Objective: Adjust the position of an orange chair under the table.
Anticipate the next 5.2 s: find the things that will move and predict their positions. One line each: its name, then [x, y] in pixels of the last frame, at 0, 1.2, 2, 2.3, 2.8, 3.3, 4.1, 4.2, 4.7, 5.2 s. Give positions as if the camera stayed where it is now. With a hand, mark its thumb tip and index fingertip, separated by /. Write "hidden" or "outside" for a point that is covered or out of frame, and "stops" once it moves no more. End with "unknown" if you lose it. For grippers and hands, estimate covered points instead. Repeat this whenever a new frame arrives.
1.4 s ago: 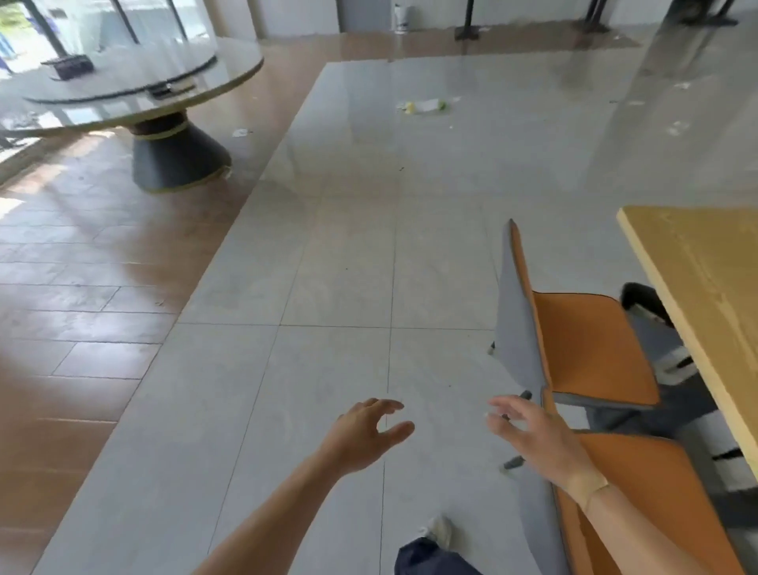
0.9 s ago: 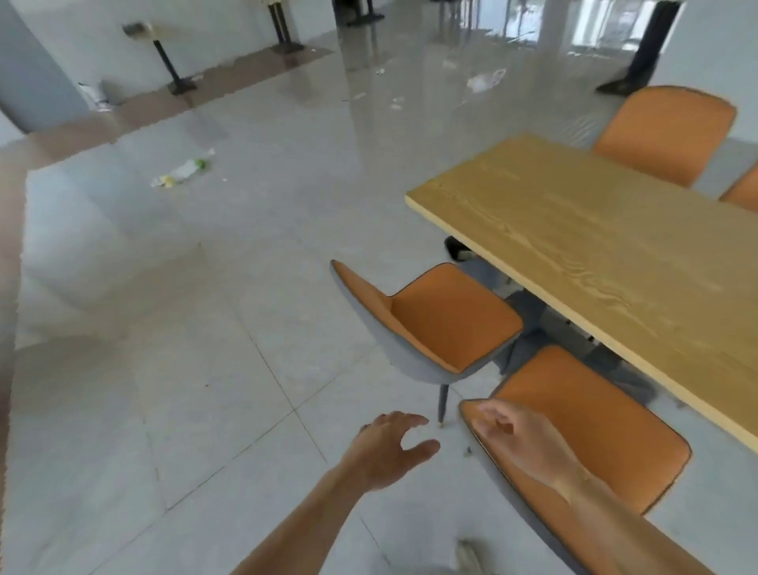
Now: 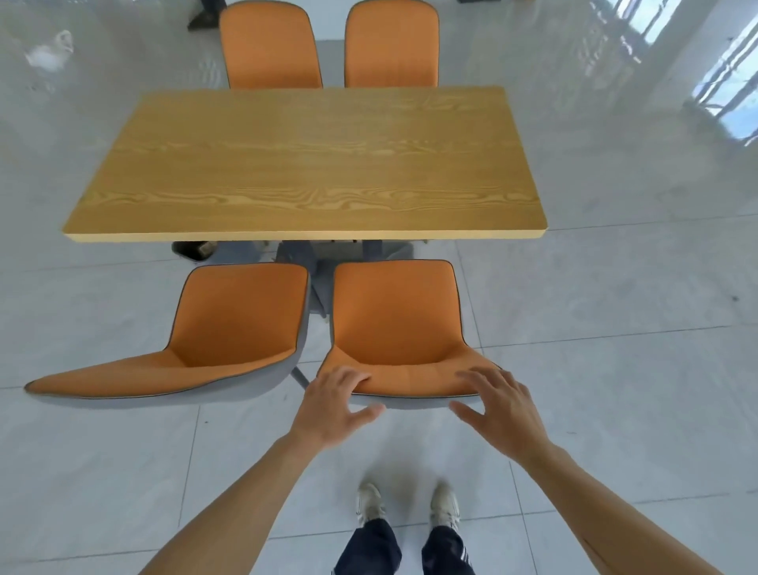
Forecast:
orange chair with grey back: [219, 338] [219, 338] [219, 338] [219, 338] [219, 338] [227, 334] [240, 344] [245, 347] [263, 352] [271, 347]
left hand: [384, 403]/[371, 376] [394, 403]/[376, 378] [342, 419]/[329, 397] [242, 438]/[230, 417] [58, 421]/[52, 390] [81, 406]/[100, 376] [91, 417]/[110, 394] [97, 424]/[113, 401] [111, 429]/[125, 403] [130, 415]/[139, 393]
right hand: [452, 404]/[458, 377] [431, 405]/[440, 375] [405, 419]/[408, 396] [329, 421]/[330, 399] [158, 417]/[175, 385] [129, 408]/[159, 375] [119, 415]/[172, 396] [127, 421]/[178, 403] [140, 431]/[190, 407] [158, 414]/[199, 387]

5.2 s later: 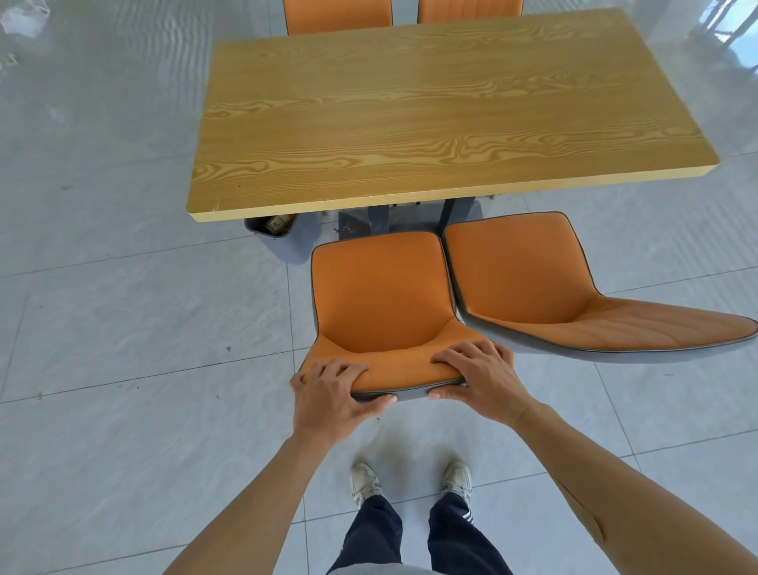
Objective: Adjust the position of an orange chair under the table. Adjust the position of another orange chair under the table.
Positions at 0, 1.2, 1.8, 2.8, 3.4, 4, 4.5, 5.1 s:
orange chair with grey back: [386, 318] [383, 303] [390, 285] stops
left hand: [392, 395]/[363, 373] [393, 394]/[358, 363] [364, 415]/[352, 375] outside outside outside outside outside
right hand: [429, 391]/[433, 361] [448, 385]/[444, 353] [409, 399]/[410, 369] outside/[10, 345] outside outside outside outside

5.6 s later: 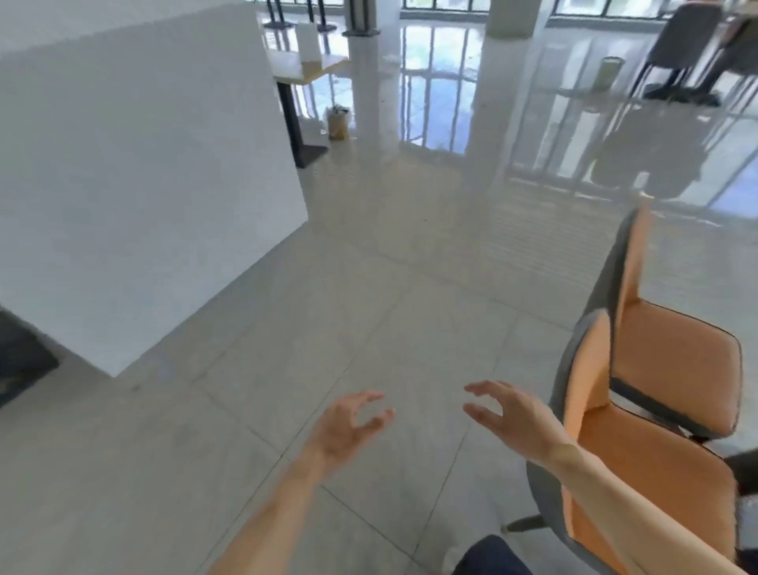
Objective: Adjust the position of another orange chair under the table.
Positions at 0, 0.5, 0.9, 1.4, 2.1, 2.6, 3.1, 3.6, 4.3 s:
orange chair with grey back: [634, 468] [634, 468] [634, 468] [624, 426] [617, 438] [619, 456] [620, 459] [618, 464] [611, 474]
left hand: [395, 413]/[386, 396] [573, 324]/[568, 316] [636, 340]/[638, 344] [595, 332]/[609, 351] [587, 341]/[608, 354] [592, 357]/[608, 365] [591, 350]/[606, 360] [589, 347]/[610, 353] [579, 225]/[589, 231]
right hand: [466, 403]/[463, 384] [617, 337]/[625, 331] [638, 362]/[655, 368] [581, 361]/[593, 388] [578, 356]/[585, 398] [586, 371]/[593, 414] [584, 364]/[591, 407] [579, 363]/[593, 403] [580, 237]/[596, 246]

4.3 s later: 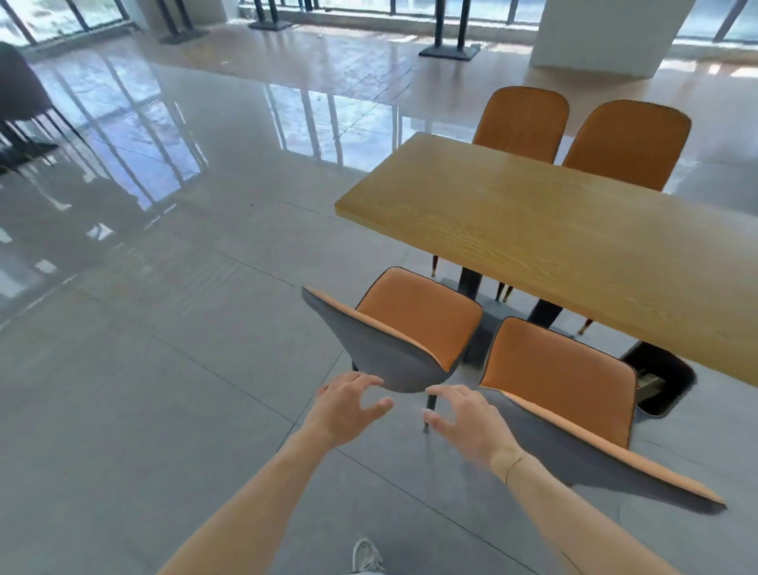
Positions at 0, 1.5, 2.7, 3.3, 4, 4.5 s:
orange chair with grey back: [403, 332] [401, 328] [397, 345] [408, 348] [401, 370] [402, 369]
left hand: [385, 397]/[377, 379] [338, 302]/[344, 291] [330, 328]/[342, 317] [348, 345]/[353, 328] [342, 382]/[345, 360] [344, 383]/[349, 362]
right hand: [423, 407]/[426, 385] [357, 315]/[378, 318] [348, 333]/[384, 346] [369, 348]/[399, 352] [357, 385]/[391, 395] [360, 385]/[394, 387]

